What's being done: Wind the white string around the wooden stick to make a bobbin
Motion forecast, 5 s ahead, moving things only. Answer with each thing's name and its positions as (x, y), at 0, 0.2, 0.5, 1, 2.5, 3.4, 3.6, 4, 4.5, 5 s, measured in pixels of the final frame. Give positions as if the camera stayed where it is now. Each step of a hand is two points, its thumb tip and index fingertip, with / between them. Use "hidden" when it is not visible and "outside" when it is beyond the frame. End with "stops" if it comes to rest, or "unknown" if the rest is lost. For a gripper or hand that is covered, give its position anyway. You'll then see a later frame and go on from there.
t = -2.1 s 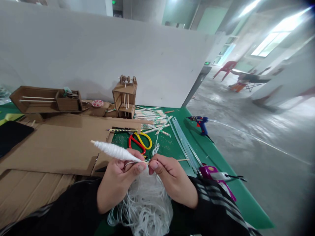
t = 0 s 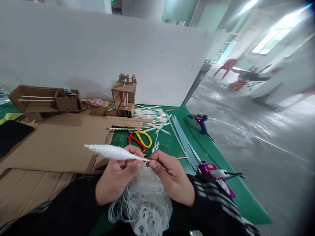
wooden stick wound with white string: (116, 153) (117, 152) (118, 153) (122, 147) (122, 146) (127, 148) (130, 143) (129, 142) (128, 143) (123, 145)
left hand: (142, 159)/(139, 158) (142, 157)/(139, 157) (142, 157)/(140, 156) (142, 156)/(146, 156) (144, 156)/(148, 156) (147, 164)/(149, 164) (146, 161)/(147, 162) (145, 159)/(146, 160) (145, 158)/(145, 160) (144, 157)/(148, 157)
right hand: (149, 161)/(150, 170) (150, 159)/(151, 168) (150, 158)/(149, 166) (151, 160)/(150, 163) (150, 158)/(147, 167) (149, 161)/(156, 168) (148, 163)/(152, 167) (147, 160)/(152, 167) (148, 161)/(150, 165) (150, 158)/(148, 166)

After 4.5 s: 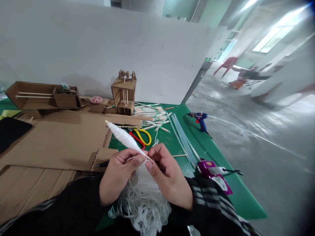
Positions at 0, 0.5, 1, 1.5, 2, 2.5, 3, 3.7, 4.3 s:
wooden stick wound with white string: (127, 140) (123, 142) (121, 144) (120, 147) (119, 146) (119, 145) (118, 145) (120, 142) (118, 147)

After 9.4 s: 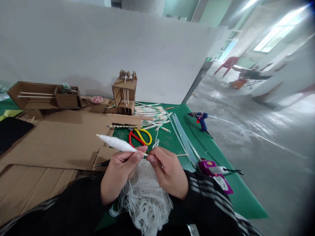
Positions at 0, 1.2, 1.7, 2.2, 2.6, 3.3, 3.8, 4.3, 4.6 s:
right hand: (148, 157)/(150, 162) (149, 157)/(150, 158) (152, 154)/(150, 158) (152, 154)/(150, 158) (153, 153)/(152, 159) stops

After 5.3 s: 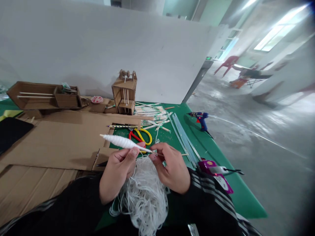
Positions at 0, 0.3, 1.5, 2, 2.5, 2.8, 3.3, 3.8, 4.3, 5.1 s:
wooden stick wound with white string: (126, 144) (128, 144) (128, 145) (128, 145) (127, 147) (128, 145) (127, 146) (125, 150) stops
left hand: (138, 147)/(146, 145) (138, 147)/(141, 158) (137, 147)/(147, 148) (138, 150)/(148, 147) (138, 152)/(149, 147) (138, 151)/(149, 147) (140, 153)/(150, 149) (141, 153)/(149, 147) stops
right hand: (152, 154)/(152, 154) (157, 150)/(156, 156) (155, 151)/(152, 155) (157, 151)/(154, 156) (156, 154)/(155, 157) (154, 157)/(155, 156) (154, 158)/(154, 160) (154, 156)/(153, 158) (155, 156)/(152, 161) (154, 157)/(153, 161)

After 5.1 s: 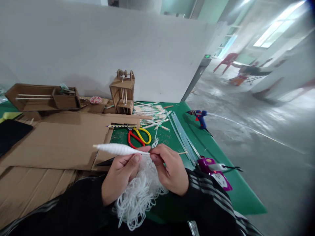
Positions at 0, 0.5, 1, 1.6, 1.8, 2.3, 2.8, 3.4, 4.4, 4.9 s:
wooden stick wound with white string: (122, 150) (121, 150) (121, 147) (120, 149) (120, 149) (120, 148) (120, 148) (120, 152) (119, 156) (119, 155)
left hand: (140, 154)/(148, 148) (140, 154)/(148, 148) (139, 153)/(148, 150) (140, 153)/(148, 149) (139, 153)/(147, 149) (139, 152)/(147, 149) (139, 153)/(148, 150) (140, 154)/(151, 149) (140, 155)/(150, 163) (142, 158)/(143, 175)

